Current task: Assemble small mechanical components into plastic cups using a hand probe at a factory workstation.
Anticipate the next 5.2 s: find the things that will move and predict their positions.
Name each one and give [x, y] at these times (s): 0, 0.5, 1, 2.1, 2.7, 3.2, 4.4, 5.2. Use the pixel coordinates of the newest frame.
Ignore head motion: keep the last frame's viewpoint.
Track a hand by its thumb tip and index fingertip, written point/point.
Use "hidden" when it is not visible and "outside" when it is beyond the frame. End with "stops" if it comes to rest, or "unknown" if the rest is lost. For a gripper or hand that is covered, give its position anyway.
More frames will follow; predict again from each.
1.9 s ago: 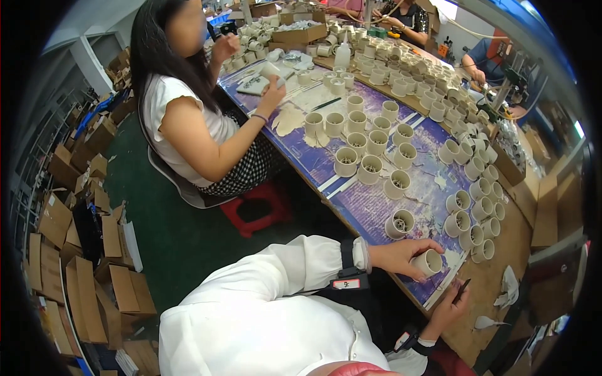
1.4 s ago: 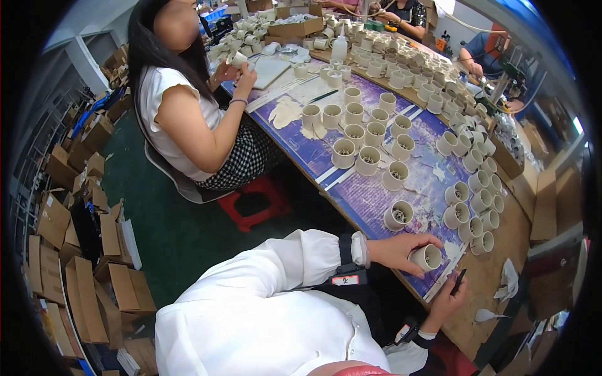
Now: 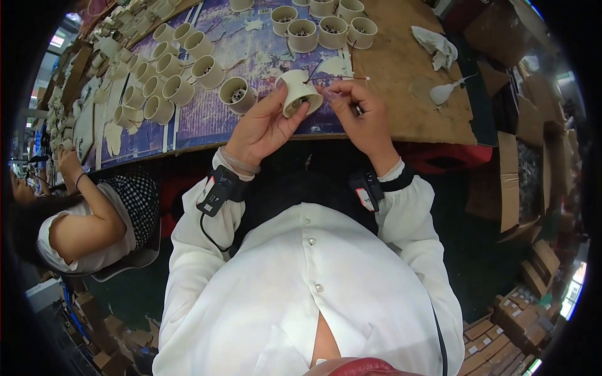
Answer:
cream plastic cup with motor and wires: [300, 93] [295, 101] [289, 103] [288, 103] [288, 100] [287, 103] [300, 108] [291, 97]
dark teal tweezers: [355, 108] [350, 120] [345, 127] [340, 136] [340, 139] [339, 147] [373, 91] [341, 126]
left hand: [273, 85]/[299, 80] [280, 99]/[298, 82] [280, 103]/[289, 74] [286, 111]/[283, 71] [295, 107]/[285, 72] [302, 113]/[283, 94] [309, 118]/[296, 83] [312, 108]/[283, 71]
right hand: [330, 97]/[328, 88] [324, 103]/[323, 89] [317, 106]/[319, 97] [316, 114]/[320, 110] [319, 119]/[320, 113] [326, 128]/[323, 124] [350, 79]/[346, 77] [337, 117]/[337, 102]

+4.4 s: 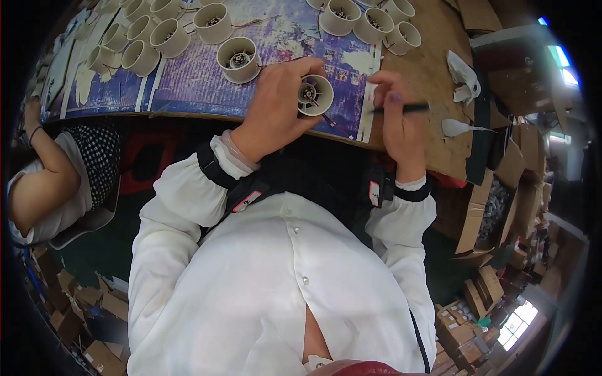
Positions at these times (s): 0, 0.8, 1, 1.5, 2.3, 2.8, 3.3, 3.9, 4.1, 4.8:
cream plastic cup with motor and wires: [313, 95] [305, 80] [308, 79] [310, 81] [316, 86] [313, 81] [316, 84] stops
dark teal tweezers: [403, 108] [353, 130] [344, 135] [338, 137] [388, 101] [382, 76] [365, 79] [369, 85] [364, 83] [371, 87]
left hand: [316, 107]/[321, 67] [326, 99]/[306, 47] [328, 100]/[307, 47] [329, 98]/[311, 48] [319, 103]/[321, 57] [323, 98]/[317, 50] [322, 103]/[319, 59] [322, 101]/[322, 61] [322, 100]/[321, 62] [320, 106]/[322, 63]
right hand: [385, 87]/[376, 79] [352, 120]/[360, 105] [342, 125]/[344, 111] [345, 126]/[340, 118] [370, 104]/[369, 90] [358, 78]/[362, 70] [335, 83]/[340, 77] [340, 86]/[345, 81] stops

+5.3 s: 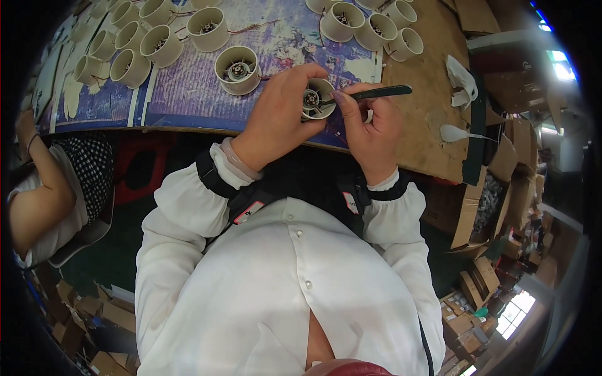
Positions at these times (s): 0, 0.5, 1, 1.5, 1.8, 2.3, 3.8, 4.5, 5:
cream plastic cup with motor and wires: [316, 99] [316, 99] [316, 99] [318, 102] [317, 102] hidden [295, 126] [308, 94] [303, 90]
dark teal tweezers: [367, 95] [368, 99] [367, 99] [366, 104] [365, 104] [364, 101] [310, 23] [350, 50] hidden
cream plastic cup with motor and wires: [238, 70] [238, 70] [238, 70] [238, 70] [238, 70] [238, 70] [238, 70] [346, 78] [344, 66]
cream plastic cup with motor and wires: [319, 4] [319, 4] [319, 4] [319, 4] [319, 4] [319, 4] [319, 4] [319, 4] outside
right hand: [336, 96]/[344, 92] [337, 99]/[345, 94] [335, 100]/[342, 95] [336, 103]/[343, 99] [335, 103]/[342, 99] [334, 102]/[342, 99] [312, 38]/[306, 26] [354, 60]/[361, 54] outside

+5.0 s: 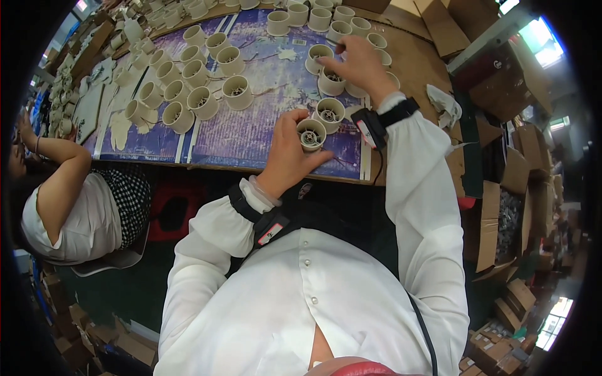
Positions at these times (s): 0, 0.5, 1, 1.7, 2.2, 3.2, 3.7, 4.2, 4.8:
dark teal tweezers: hidden hidden hidden [357, 75] [345, 96] [314, 152] [312, 145] [318, 129] [325, 160]
cream plastic cup with motor and wires: [319, 59] [339, 30] [358, 131] [272, 143] [273, 149] [275, 141] [277, 143] [282, 146] [277, 146]
cream plastic cup with motor and wires: [331, 81] [331, 81] [331, 81] [334, 76] [319, 74] stops
left hand: [325, 151]/[306, 115] [324, 154]/[307, 114] [313, 156]/[295, 101] [286, 159]/[274, 121] [286, 163]/[273, 127] [273, 128]/[284, 128] [268, 120]/[288, 129] [271, 123]/[290, 130] [286, 153]/[279, 120]
right hand: [326, 58]/[341, 50] [345, 41]/[367, 33] [368, 136]/[391, 133] [354, 78]/[344, 73] [341, 135]/[338, 122] [308, 149]/[306, 142] [306, 145]/[303, 137] [313, 133]/[313, 123] [322, 162]/[322, 152]

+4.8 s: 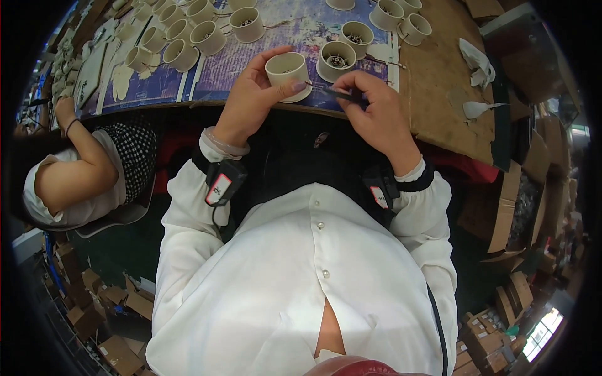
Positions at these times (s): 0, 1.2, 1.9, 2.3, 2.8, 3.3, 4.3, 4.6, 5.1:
dark teal tweezers: [344, 96] [336, 115] [343, 118] [345, 119] [343, 70] [332, 75] [300, 102] [301, 105] [305, 109]
cream plastic cup with motor and wires: [288, 76] [297, 79] [310, 86] [307, 84] [301, 74] [287, 71] [284, 65] [285, 67] [289, 66]
left hand: [299, 84]/[291, 52] [308, 91]/[301, 55] [323, 112]/[317, 63] [322, 107]/[314, 59] [282, 60]/[303, 60] [279, 60]/[296, 51] [254, 47]/[286, 45] [258, 45]/[289, 48] [264, 46]/[290, 51]
right hand: [341, 98]/[341, 87] [339, 102]/[333, 94] [346, 107]/[342, 99] [347, 104]/[343, 97] [340, 72]/[335, 58] [337, 78]/[330, 62] [310, 79]/[296, 62] [315, 81]/[294, 63] [312, 85]/[299, 72]

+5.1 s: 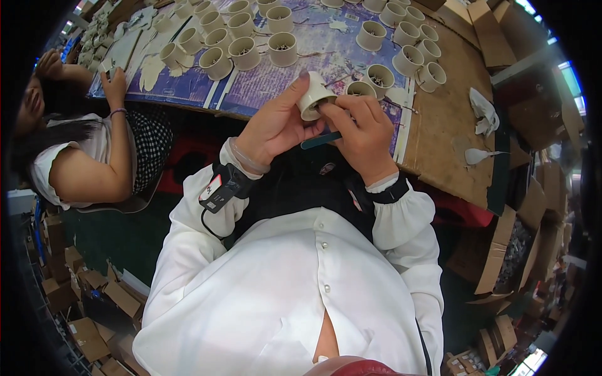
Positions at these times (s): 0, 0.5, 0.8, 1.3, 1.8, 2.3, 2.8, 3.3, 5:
dark teal tweezers: [324, 139] [327, 145] [338, 146] [342, 136] [337, 143] [336, 148] [338, 147] [345, 145] hidden
cream plastic cup with motor and wires: [316, 97] [312, 98] [301, 96] [310, 103] [312, 103] [315, 114] [321, 114] [323, 112] hidden
left hand: [297, 75]/[319, 83] [296, 81]/[313, 83] [296, 86]/[305, 77] [321, 129]/[310, 78] [322, 130]/[316, 81] [321, 134]/[320, 94] [326, 132]/[327, 95] [327, 133]/[333, 91] unknown
right hand: [333, 118]/[325, 104] [330, 119]/[325, 109] [338, 123]/[337, 113] [340, 121]/[340, 110] [348, 129]/[339, 116] [343, 137]/[338, 128] [347, 138]/[340, 126] [347, 132]/[343, 125] [553, 264]/[523, 257]

